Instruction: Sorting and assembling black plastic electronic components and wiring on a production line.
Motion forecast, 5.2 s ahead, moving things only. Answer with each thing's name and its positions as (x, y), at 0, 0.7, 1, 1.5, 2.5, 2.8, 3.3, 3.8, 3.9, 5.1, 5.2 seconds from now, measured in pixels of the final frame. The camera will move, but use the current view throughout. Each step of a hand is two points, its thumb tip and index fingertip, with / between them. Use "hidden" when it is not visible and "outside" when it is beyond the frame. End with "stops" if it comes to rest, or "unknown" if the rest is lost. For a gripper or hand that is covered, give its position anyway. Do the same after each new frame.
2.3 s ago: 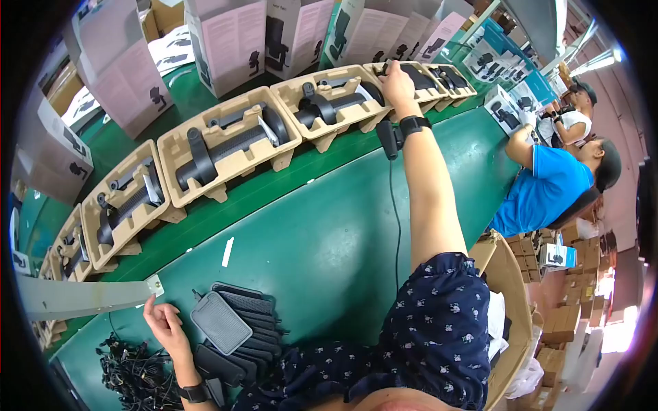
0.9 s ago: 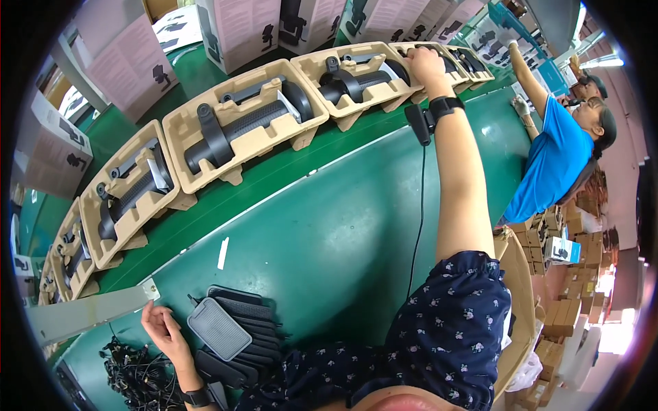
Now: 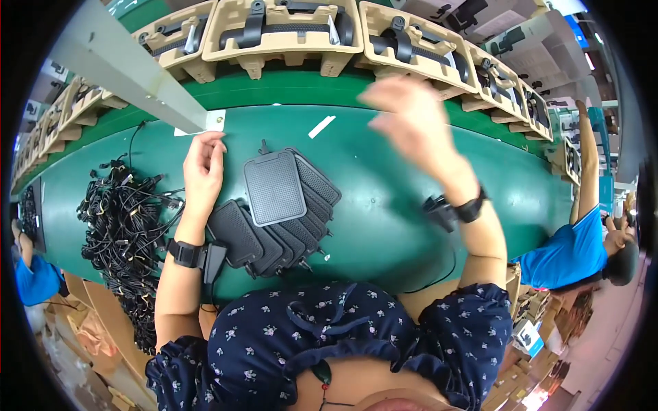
black mesh pop filter: (275, 188) (315, 174) (461, 61) (514, 85) hidden hidden hidden (532, 89) stops
coiled black USB cable: hidden hidden (109, 197) (149, 156) (227, 148) (228, 96) (226, 179) (496, 68) (514, 80) (490, 61) hidden
left hand: (221, 146)/(223, 135) (121, 180)/(115, 162) (114, 199)/(100, 190) (159, 155)/(148, 140) (226, 170)/(208, 119) (244, 194)/(217, 115) (215, 195)/(223, 196) (122, 225)/(112, 221) (126, 218)/(114, 214) (109, 198)/(98, 197) (109, 201)/(99, 200)
right hand: (385, 122)/(374, 106) (328, 168)/(327, 145) (474, 73)/(483, 72) (524, 86)/(531, 86) (256, 152)/(245, 123) (240, 115)/(236, 93) (237, 194)/(238, 173) (491, 81)/(489, 72) (509, 89)/(511, 83) (493, 64)/(492, 67) (495, 68)/(496, 69)

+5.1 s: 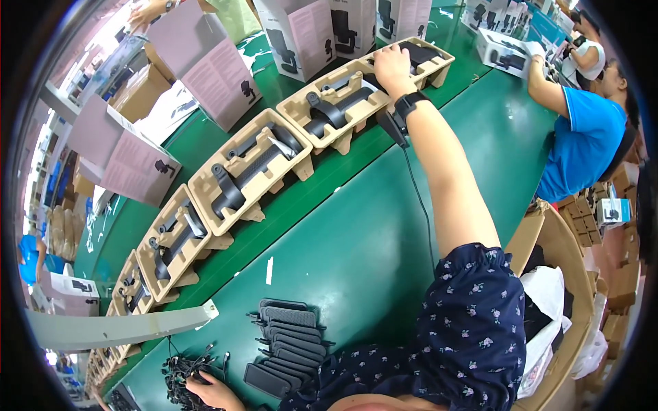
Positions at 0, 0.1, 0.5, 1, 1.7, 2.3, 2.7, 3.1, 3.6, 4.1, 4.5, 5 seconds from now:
black mesh pop filter: (287, 309) (287, 309) (287, 309) (286, 309) (291, 285) (377, 54) (351, 63) (346, 80) stops
black mesh pop filter: hidden hidden hidden hidden (329, 255) (301, 263) stops
coiled black USB cable: hidden hidden (191, 368) (213, 348) (228, 341) (223, 344) (215, 347) (215, 346) (228, 377) (202, 366) (185, 351) (221, 381)
left hand: (200, 372)/(191, 376) (201, 374)/(192, 378) (201, 366)/(187, 369) (230, 357)/(200, 350) (239, 351)/(219, 341) (230, 354)/(216, 347) (222, 358)/(211, 352) (224, 353)/(213, 351) (221, 366)/(215, 359) (226, 378)/(194, 350) (240, 388)/(247, 385) (221, 369)/(224, 367)
right hand: (380, 59)/(383, 60) (385, 60)/(387, 58) (391, 64)/(391, 55) (303, 322)/(294, 299) (321, 270)/(309, 267) (395, 41)/(400, 46) (362, 44)/(372, 44) (340, 90)/(343, 75) (239, 377)/(208, 368) (208, 381)/(198, 364) (178, 362)/(181, 357) (228, 392)/(209, 378)

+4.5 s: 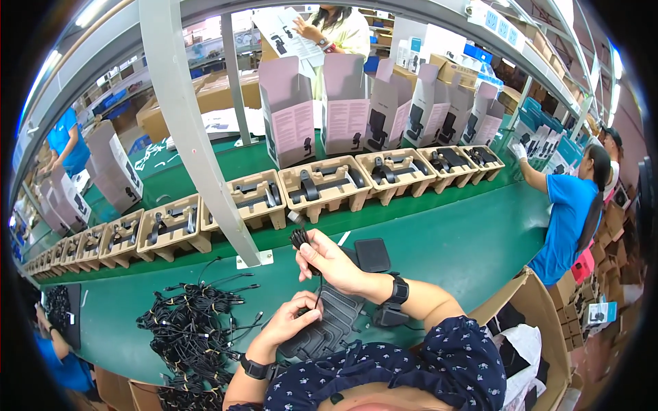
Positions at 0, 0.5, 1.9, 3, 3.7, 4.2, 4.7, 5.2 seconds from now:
black mesh pop filter: (372, 255) (372, 255) (372, 255) (358, 268) (365, 217) (430, 154) (431, 154) hidden
coiled black USB cable: (303, 247) (290, 305) hidden hidden hidden hidden hidden hidden
coiled black USB cable: hidden hidden hidden hidden (164, 302) (214, 286) (232, 299) (267, 289)
left hand: (319, 310)/(321, 314) (294, 296)/(297, 296) (236, 304)/(235, 299) (241, 299)/(240, 291) (157, 306)/(158, 293) (214, 292)/(210, 280) (225, 309)/(221, 296) (268, 300)/(259, 284)
right hand: (303, 245)/(299, 248) (298, 314)/(287, 292) (426, 156)/(431, 158) (348, 261)/(348, 228) (369, 219)/(379, 210) (435, 147)/(437, 141) (429, 157)/(439, 150) (269, 306)/(251, 277)

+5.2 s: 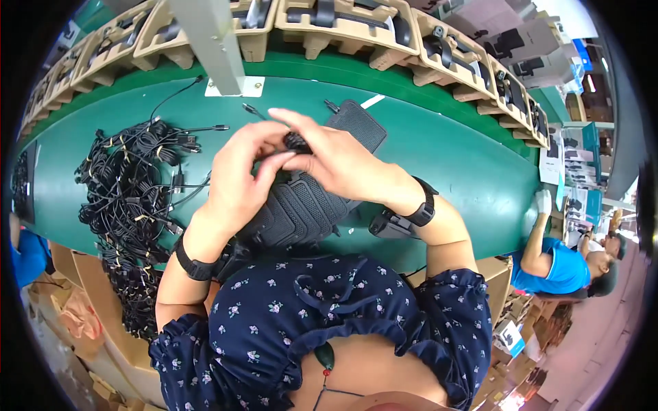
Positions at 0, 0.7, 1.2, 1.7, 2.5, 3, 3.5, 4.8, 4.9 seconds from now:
black mesh pop filter: (358, 126) (358, 126) (358, 126) (358, 126) (358, 126) (358, 126) (358, 126) (337, 73) (349, 69)
coiled black USB cable: (295, 143) (264, 168) (412, 89) (535, 86) hidden hidden hidden hidden hidden
coiled black USB cable: hidden hidden hidden (167, 149) (201, 155) (211, 149) (212, 145) (223, 145) (223, 145)
left hand: (288, 159)/(285, 130) (287, 166)/(281, 152) (162, 170)/(169, 142) (171, 158)/(167, 144) (201, 159)/(197, 144) (212, 155)/(206, 139) (216, 152)/(208, 137) (228, 146)/(221, 132) (224, 149)/(218, 135)
right hand: (287, 170)/(275, 115) (287, 173)/(251, 143) (420, 104)/(424, 80) (536, 92)/(544, 90) (509, 84)/(514, 86) (517, 89)/(518, 89) (489, 89)/(500, 82) (355, 84)/(359, 67) (364, 79)/(376, 64)

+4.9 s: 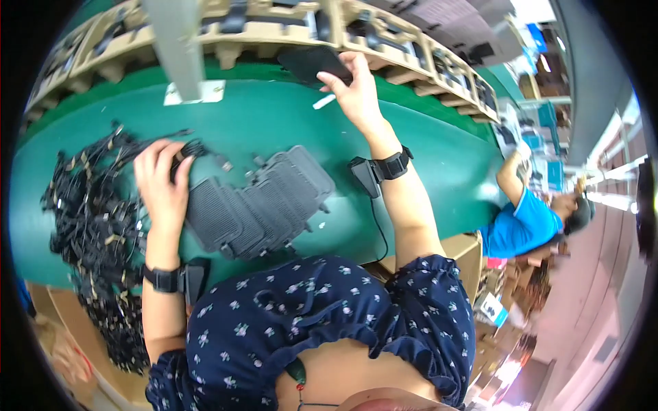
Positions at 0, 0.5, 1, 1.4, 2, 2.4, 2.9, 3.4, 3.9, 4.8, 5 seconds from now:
black mesh pop filter: (315, 66) (495, 92) (471, 72) (467, 76) hidden hidden hidden (482, 88) (482, 88) hidden hidden
coiled black USB cable: (188, 152) (183, 145) (177, 151) (178, 150) (220, 134) (269, 56) (255, 160) (418, 89) (295, 157) (470, 79) hidden
left hand: (190, 156)/(182, 142) (177, 157)/(171, 142) (174, 160)/(168, 145) (179, 153)/(173, 138) (220, 150)/(212, 125) (266, 187)/(268, 176) (216, 162)/(216, 142) (217, 203)/(207, 163) (277, 171)/(284, 177) (199, 202)/(195, 173) (196, 205)/(191, 178)
right hand: (329, 75)/(341, 60) (510, 92)/(513, 91) (488, 67)/(490, 66) (478, 95)/(486, 88) (240, 160)/(219, 116) (280, 59)/(235, 63) (270, 163)/(258, 129) (411, 96)/(390, 88) (318, 172)/(317, 143) (478, 79)/(479, 74) (461, 67)/(462, 67)

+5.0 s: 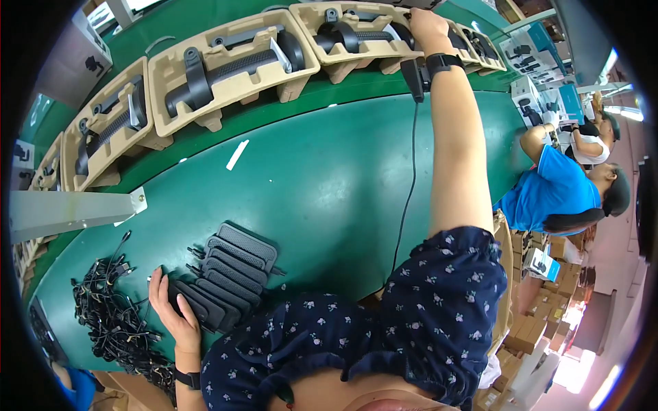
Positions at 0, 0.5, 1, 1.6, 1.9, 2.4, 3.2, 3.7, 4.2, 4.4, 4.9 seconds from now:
black mesh pop filter: (248, 244) (248, 244) (248, 244) (241, 208) (348, 52) (422, 17) hidden hidden hidden hidden hidden
stack of black mesh pop filters: (223, 286) (223, 286) (223, 286) (223, 286) (223, 286) (223, 286) (221, 273) (233, 273) (226, 272) (216, 280) (216, 280)
coiled black USB cable: hidden hidden hidden hidden hidden hidden hidden (104, 268) (114, 245) (124, 246) (167, 249)
left hand: (178, 297)/(164, 278) (176, 300)/(164, 282) (181, 290)/(169, 275) (184, 284)/(171, 269) (183, 287)/(170, 272) (175, 290)/(165, 273) (177, 251)/(164, 237) (188, 246)/(177, 236) (193, 242)/(172, 224) (188, 250)/(167, 225) (166, 255)/(142, 247)
right hand: (411, 18)/(413, 16) (417, 20)/(422, 17) (394, 34)/(396, 26) (271, 186)/(280, 176) (374, 59)/(384, 57) (435, 18)/(439, 21) (326, 61)/(316, 55) (84, 256)/(79, 245) (119, 248)/(112, 235) (128, 249)/(124, 241) (179, 256)/(172, 235)

